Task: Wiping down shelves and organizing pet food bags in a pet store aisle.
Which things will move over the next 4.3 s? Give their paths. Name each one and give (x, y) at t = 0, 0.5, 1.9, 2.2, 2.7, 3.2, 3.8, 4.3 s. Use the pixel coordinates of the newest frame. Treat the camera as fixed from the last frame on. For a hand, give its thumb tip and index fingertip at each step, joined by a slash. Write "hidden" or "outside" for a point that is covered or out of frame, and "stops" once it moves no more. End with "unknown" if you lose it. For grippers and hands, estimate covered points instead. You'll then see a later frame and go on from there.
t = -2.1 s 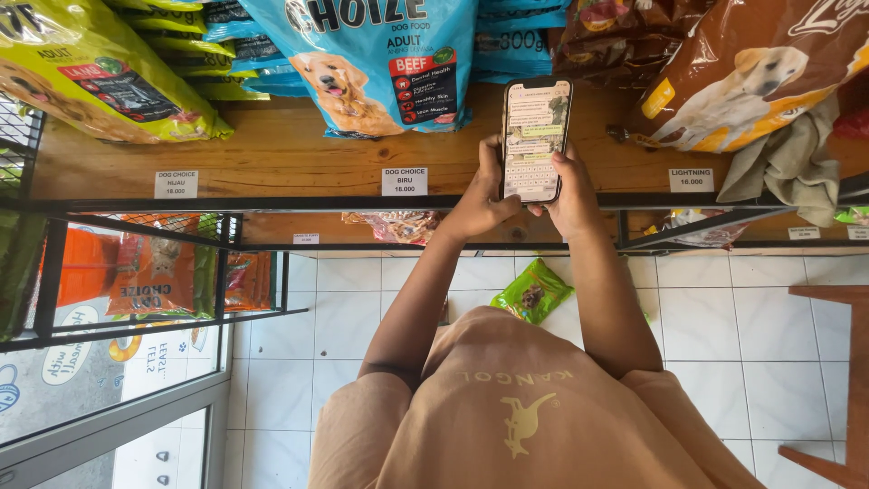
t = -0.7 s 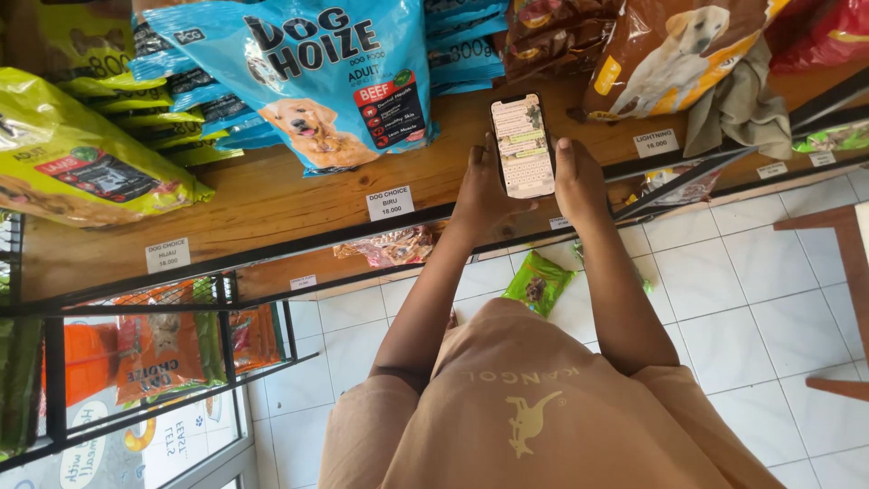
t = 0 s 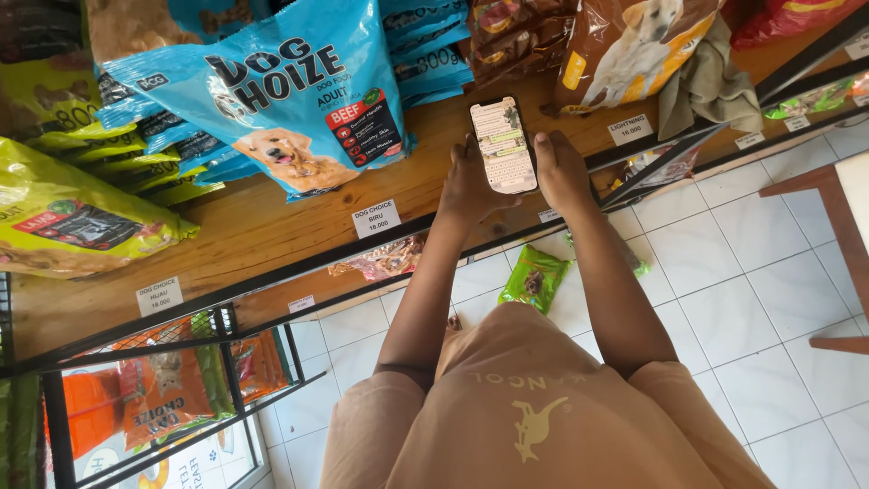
black smartphone: (504, 147) (505, 148) (512, 148) (519, 148) (519, 144) (526, 137) (544, 133) (545, 135)
left hand: (528, 202)/(474, 132) (527, 204)/(476, 134) (522, 203)/(467, 141) (543, 183)/(484, 145) (519, 143)/(481, 136) (513, 158)/(485, 129) (547, 178)/(505, 118) (542, 187)/(504, 121)
right hand: (543, 131)/(531, 152) (547, 135)/(525, 136) (624, 151)/(609, 139) (550, 160)/(550, 129) (547, 182)/(559, 131) (543, 167)/(536, 111) (549, 164)/(544, 120) (547, 175)/(544, 120)

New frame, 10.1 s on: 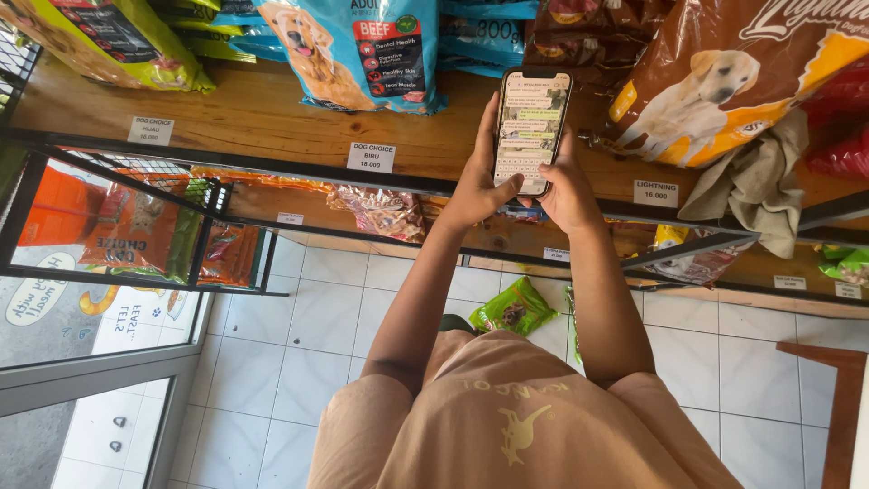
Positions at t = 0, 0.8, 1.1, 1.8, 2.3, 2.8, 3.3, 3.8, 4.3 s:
left hand: (521, 176)/(496, 93) (513, 166)/(499, 92) (513, 168)/(498, 93) (523, 170)/(496, 91) (515, 157)/(498, 91) (519, 164)/(495, 91) (503, 167)/(497, 91) stops
right hand: (541, 166)/(546, 122) (532, 177)/(543, 125) (523, 183)/(538, 122) (528, 171)/(541, 113) (540, 172)/(549, 115) (527, 174)/(540, 121) (537, 181)/(545, 118) (534, 174)/(543, 122) (532, 172)/(545, 122)

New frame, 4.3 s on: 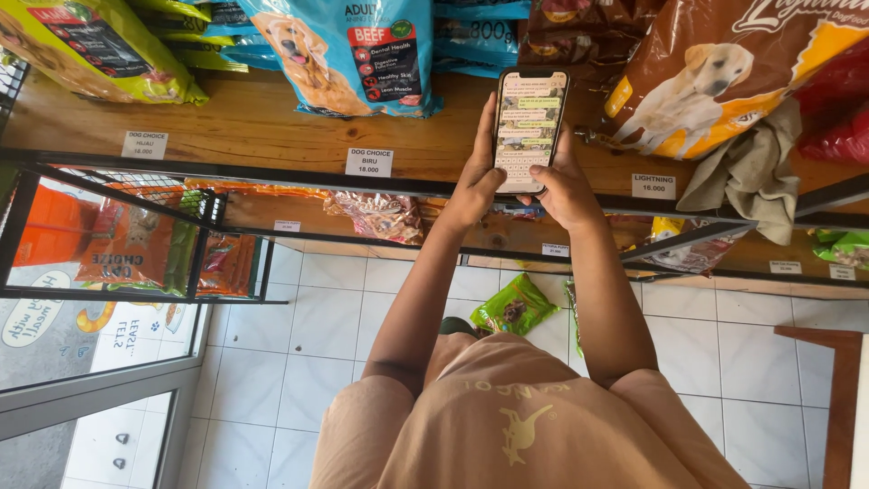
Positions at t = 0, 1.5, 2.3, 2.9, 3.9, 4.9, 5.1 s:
black smartphone: (530, 133) (523, 133) (530, 131) (526, 160) (608, 421) outside outside
left hand: (504, 173)/(496, 94) (522, 168)/(489, 94) (526, 169)/(501, 85) (505, 185)/(506, 106) (564, 421)/(639, 381) outside outside
right hand: (530, 172)/(541, 121) (536, 178)/(539, 118) (540, 174)/(549, 116) (520, 205)/(553, 155) (562, 444)/(624, 429) outside outside

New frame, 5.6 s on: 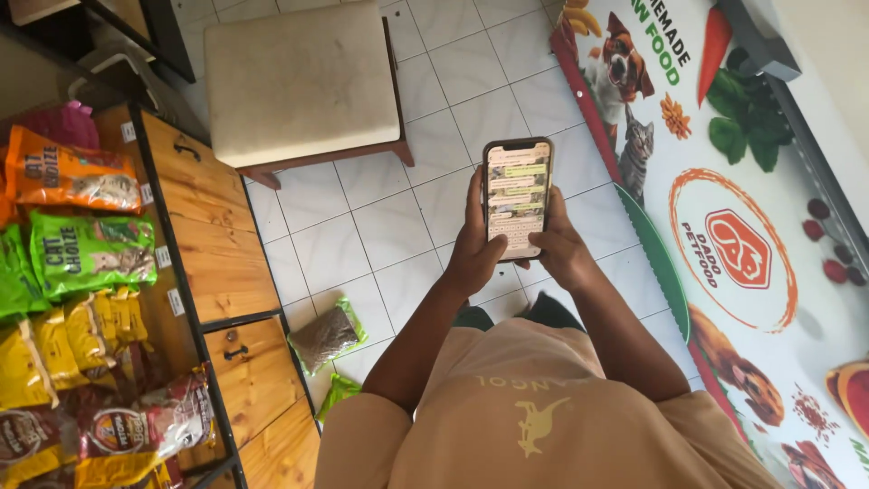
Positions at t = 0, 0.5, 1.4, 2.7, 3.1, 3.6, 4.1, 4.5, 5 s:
black smartphone: (517, 200) (571, 43) outside outside (458, 107) (506, 261) (416, 439) outside outside
left hand: (501, 239)/(479, 167) (559, 82)/(541, 2) outside outside (465, 60)/(478, 108) (507, 211)/(534, 270) (409, 389)/(439, 464) outside outside
right hand: (532, 239)/(531, 181) (567, 87)/(579, 34) outside outside (436, 78)/(440, 109) (393, 171)/(387, 184) (262, 427)/(255, 437) outside outside

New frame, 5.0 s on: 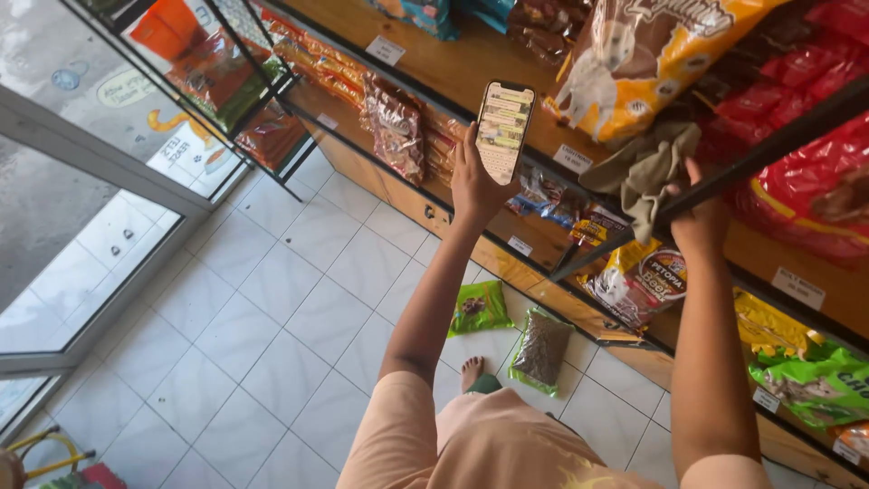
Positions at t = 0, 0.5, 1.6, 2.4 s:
black smartphone: (501, 133) (503, 88) stops
beige wiping cloth: (645, 173) (637, 168) (661, 165) (732, 220)
left hand: (515, 181)/(474, 124) (515, 128)/(480, 75) (540, 147)/(496, 102) (656, 330)/(651, 276)
right hand: (673, 188)/(687, 158) (662, 186)/(679, 149) (709, 174)/(725, 152) (731, 183)/(738, 163)

